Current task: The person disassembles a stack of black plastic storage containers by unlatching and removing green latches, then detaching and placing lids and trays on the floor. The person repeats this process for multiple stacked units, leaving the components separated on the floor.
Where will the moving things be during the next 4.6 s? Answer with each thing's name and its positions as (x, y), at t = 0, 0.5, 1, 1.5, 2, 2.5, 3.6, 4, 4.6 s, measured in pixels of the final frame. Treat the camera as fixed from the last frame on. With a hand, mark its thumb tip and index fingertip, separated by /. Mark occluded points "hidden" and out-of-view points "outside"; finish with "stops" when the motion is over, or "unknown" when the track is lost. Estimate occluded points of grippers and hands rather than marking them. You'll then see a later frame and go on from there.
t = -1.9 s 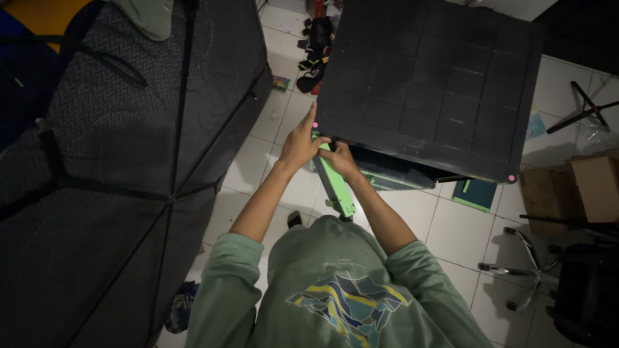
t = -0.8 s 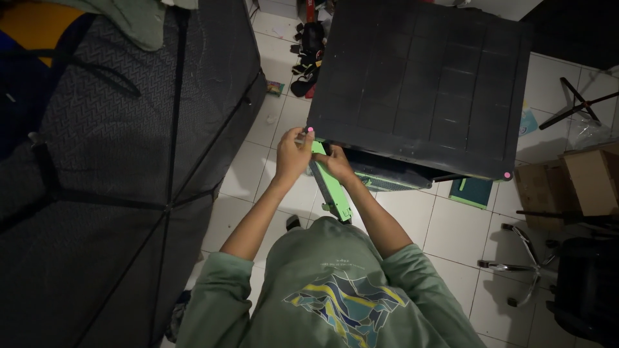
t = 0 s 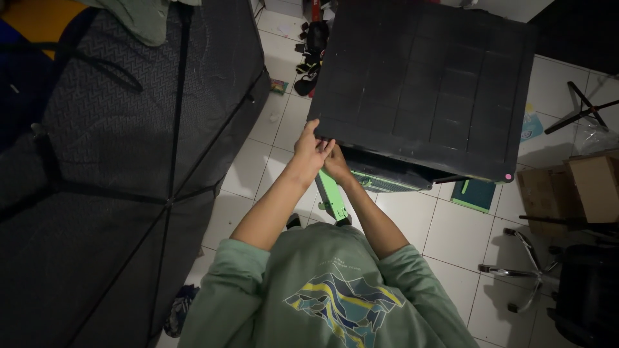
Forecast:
teal door panel with green trim: (331, 191) (331, 192) (328, 192) (329, 191) (330, 191) (331, 189) (324, 189) (325, 184) (361, 197)
large black cabinet lid with pink pegs: (424, 87) (424, 88) (422, 86) (422, 83) (423, 81) (427, 81) (423, 74) (425, 76) (410, 82)
left hand: (316, 120)/(318, 127) (325, 123)/(319, 128) (325, 119)/(324, 123) (320, 123)/(320, 130) (323, 123)/(328, 129) (319, 135)/(318, 137) (320, 115)/(311, 132) (320, 119)/(313, 135) (324, 153)/(323, 150)
right hand: (317, 147)/(318, 142) (317, 147)/(320, 144) (314, 153)/(320, 142) (312, 153)/(314, 148) (314, 152)/(318, 142) (317, 156)/(321, 138) (312, 165)/(323, 138) (312, 173)/(314, 141) (375, 193)/(384, 155)

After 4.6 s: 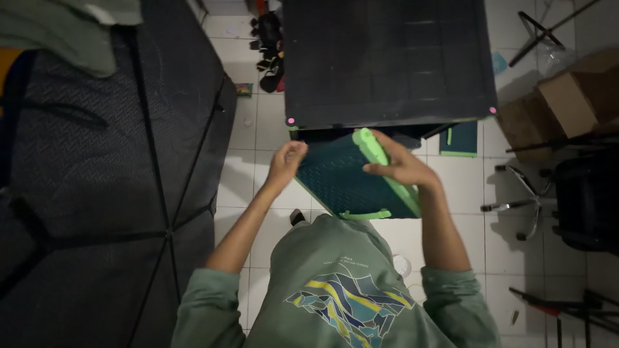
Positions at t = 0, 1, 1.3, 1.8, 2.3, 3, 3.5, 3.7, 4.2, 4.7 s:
teal door panel with green trim: (354, 178) (401, 202) (419, 211) (474, 240) (500, 227) (538, 197) (572, 165) (566, 161) (515, 146) (486, 135)
left hand: (307, 146)/(305, 143) (403, 178)/(394, 178) (435, 193)/(425, 195) (485, 228)/(481, 219) (510, 220)/(507, 206) (574, 192)/(563, 177) (608, 169)/(599, 156) (605, 161)/(592, 151) (547, 140)/(539, 135) (508, 127)/(499, 124)
right hand: (366, 170)/(364, 132) (447, 233)/(468, 223) (475, 241)/(503, 241) (537, 279)/(557, 283) (596, 254)/outside outside outside outside (591, 136)/(594, 131) (539, 126)/(541, 123)

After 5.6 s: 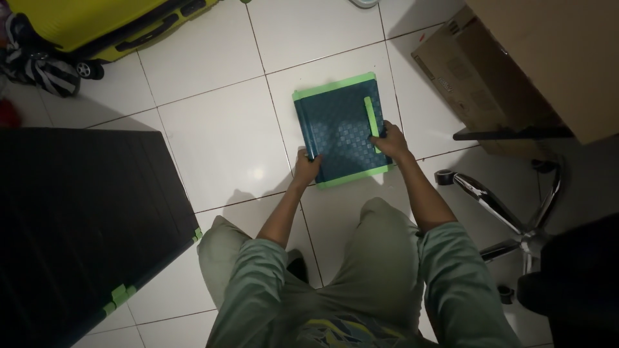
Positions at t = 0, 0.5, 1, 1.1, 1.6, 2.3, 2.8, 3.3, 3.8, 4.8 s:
left hand: (319, 155)/(309, 151) (320, 155)/(313, 149) (329, 155)/(321, 142) (335, 157)/(327, 144) (318, 266)/(295, 240) outside outside outside outside outside
right hand: (371, 140)/(378, 127) (367, 141)/(382, 129) (357, 147)/(378, 121) (355, 154)/(369, 126) (363, 284)/(367, 244) outside outside outside outside outside

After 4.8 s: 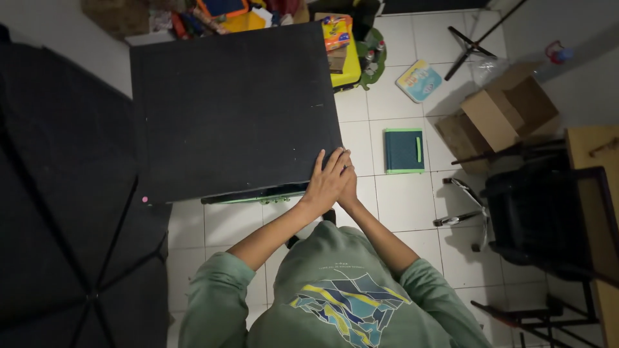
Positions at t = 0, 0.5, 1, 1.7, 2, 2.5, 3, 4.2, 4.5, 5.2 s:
large black cabinet lid with pink pegs: (237, 114) (238, 113) (244, 121) (244, 120) (244, 118) (247, 117) (228, 126) (203, 127) (206, 119) (198, 114)
left hand: (340, 181)/(349, 165) (340, 177)/(346, 165) (345, 194)/(353, 173) (348, 190)/(350, 180) (348, 189)/(349, 180) (344, 201)/(358, 184) (205, 232)/(196, 227) (185, 202)/(168, 203) (175, 197)/(164, 191) (154, 198)/(153, 188)
right hand: (325, 170)/(339, 149) (328, 169)/(332, 159) (332, 185)/(338, 174) (330, 177)/(346, 161) (332, 180)/(341, 167) (333, 186)/(341, 169) (304, 220)/(319, 173) (138, 220)/(105, 211) (135, 211)/(118, 206) (122, 208)/(119, 205)

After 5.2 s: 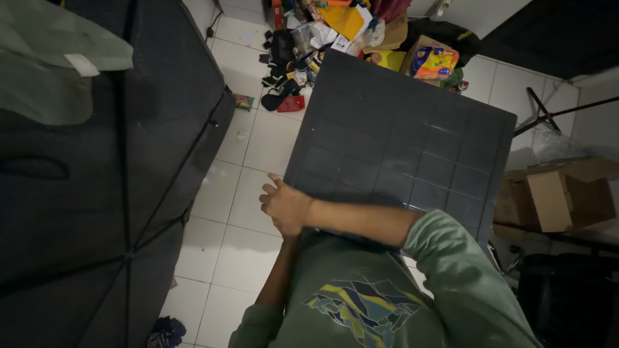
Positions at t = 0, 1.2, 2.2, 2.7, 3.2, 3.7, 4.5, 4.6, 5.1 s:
large black cabinet lid with pink pegs: (399, 153) (406, 156) (401, 157) (404, 159) (404, 150) (407, 150) (428, 159) stops
left hand: (287, 201)/(282, 187) (295, 204)/(289, 184) (290, 182)/(283, 157) (296, 161)/(310, 146) (284, 171)/(309, 150) (380, 195)/(405, 178) (493, 251)/(512, 242) (500, 250)/(514, 242) (490, 251)/(509, 248)
right hand: (276, 214)/(273, 209) (289, 224)/(284, 224) (297, 231)/(280, 232) (353, 247)/(351, 214) (464, 261)/(505, 228) (465, 239)/(480, 234) (485, 236)/(510, 229) (482, 234)/(510, 224) (474, 223)/(482, 211)

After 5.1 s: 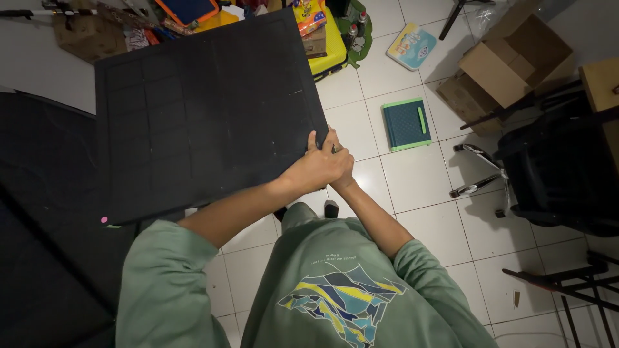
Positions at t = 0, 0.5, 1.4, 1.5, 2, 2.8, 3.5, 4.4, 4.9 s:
black plastic side panel: hidden hidden (332, 111) (340, 118) (377, 114) (392, 136) (401, 174) (413, 185) (411, 175)
large black cabinet lid with pink pegs: (211, 118) (210, 119) (202, 115) (206, 114) (205, 121) (188, 125) stops
left hand: (326, 169)/(337, 157) (335, 162)/(339, 156) (323, 164)/(331, 155) (320, 166)/(335, 153) (318, 180)/(327, 172) (344, 221)/(349, 218) (343, 229)/(338, 209) (418, 203)/(403, 193) (401, 190)/(393, 178)
right hand: (314, 151)/(311, 136) (313, 150)/(311, 135) (344, 147)/(351, 131) (361, 146)/(369, 131) (422, 160)/(433, 144) (459, 188)/(462, 184) (461, 229)/(470, 225) (419, 252)/(430, 229) (443, 210)/(457, 213)

